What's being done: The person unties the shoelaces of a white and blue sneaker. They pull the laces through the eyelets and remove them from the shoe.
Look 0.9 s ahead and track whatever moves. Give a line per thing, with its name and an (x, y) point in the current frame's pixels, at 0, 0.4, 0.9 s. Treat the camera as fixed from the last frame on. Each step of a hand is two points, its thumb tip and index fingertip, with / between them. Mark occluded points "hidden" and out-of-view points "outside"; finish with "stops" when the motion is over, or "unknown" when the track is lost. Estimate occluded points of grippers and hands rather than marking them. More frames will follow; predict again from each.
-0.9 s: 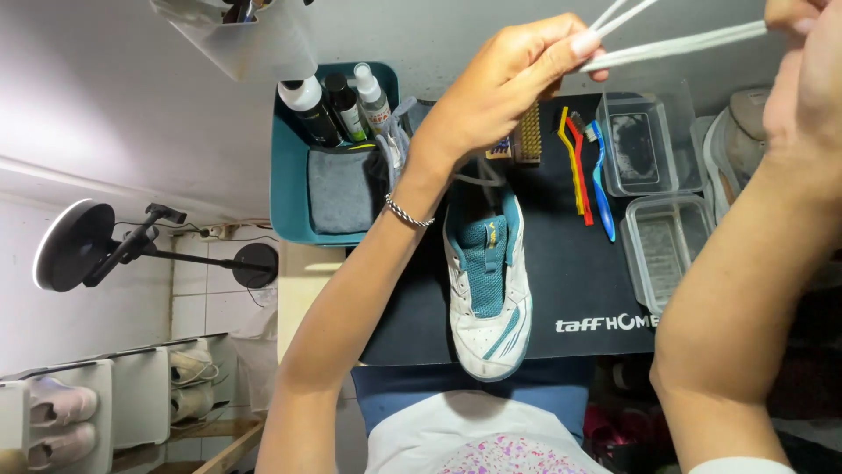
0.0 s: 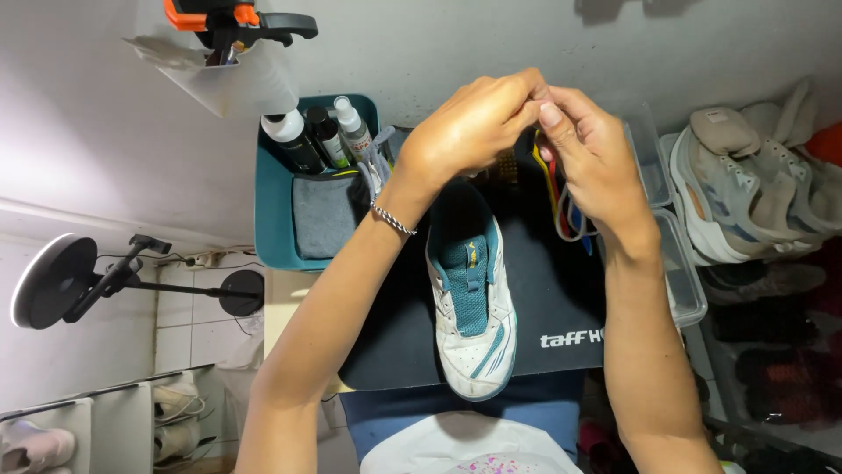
white shoelace: (563, 184) (563, 67) outside
left hand: (540, 102)/(536, 117) (556, 53)/(559, 42) unknown
right hand: (544, 106)/(523, 105) (576, 70)/(569, 76) outside

